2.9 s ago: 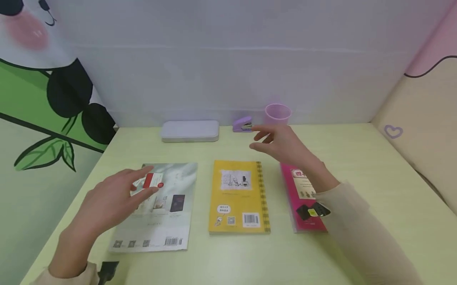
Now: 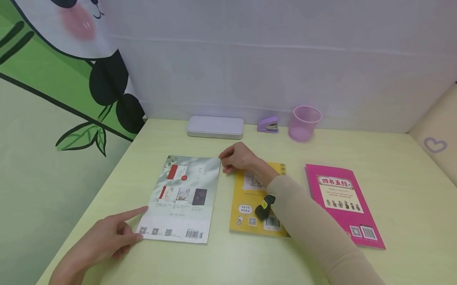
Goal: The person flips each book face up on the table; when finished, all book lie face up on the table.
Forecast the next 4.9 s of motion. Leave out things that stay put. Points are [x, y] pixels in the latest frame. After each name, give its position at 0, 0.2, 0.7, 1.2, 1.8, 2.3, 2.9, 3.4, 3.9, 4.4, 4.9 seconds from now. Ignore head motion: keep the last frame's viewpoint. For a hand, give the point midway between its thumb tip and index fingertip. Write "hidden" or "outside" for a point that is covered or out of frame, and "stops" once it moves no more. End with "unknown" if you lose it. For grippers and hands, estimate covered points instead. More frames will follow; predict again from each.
white magazine: [183, 196] [183, 196] [183, 196] [183, 197] [183, 197] [181, 195] [178, 193] [175, 191] [175, 189] [179, 184] [178, 178]
right hand: [214, 161] [214, 160] [214, 158] [214, 160] [213, 158] [212, 155] [212, 154] [210, 153] [209, 149] [211, 146] [212, 141]

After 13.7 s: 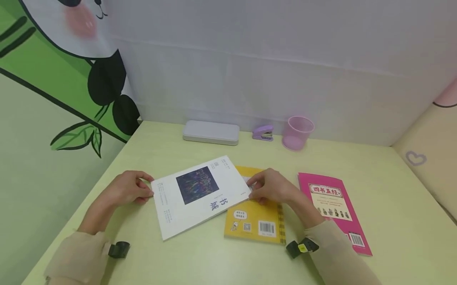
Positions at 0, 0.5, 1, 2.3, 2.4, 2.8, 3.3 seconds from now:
white magazine: [201, 194] [200, 194] [200, 194] [195, 192] [195, 192] [193, 192] [190, 192]
left hand: [147, 188] [147, 189] [146, 189] [143, 193] [143, 194] [140, 198] [137, 202]
right hand: [241, 190] [241, 190] [241, 189] [237, 181] [237, 181] [235, 177] [231, 173]

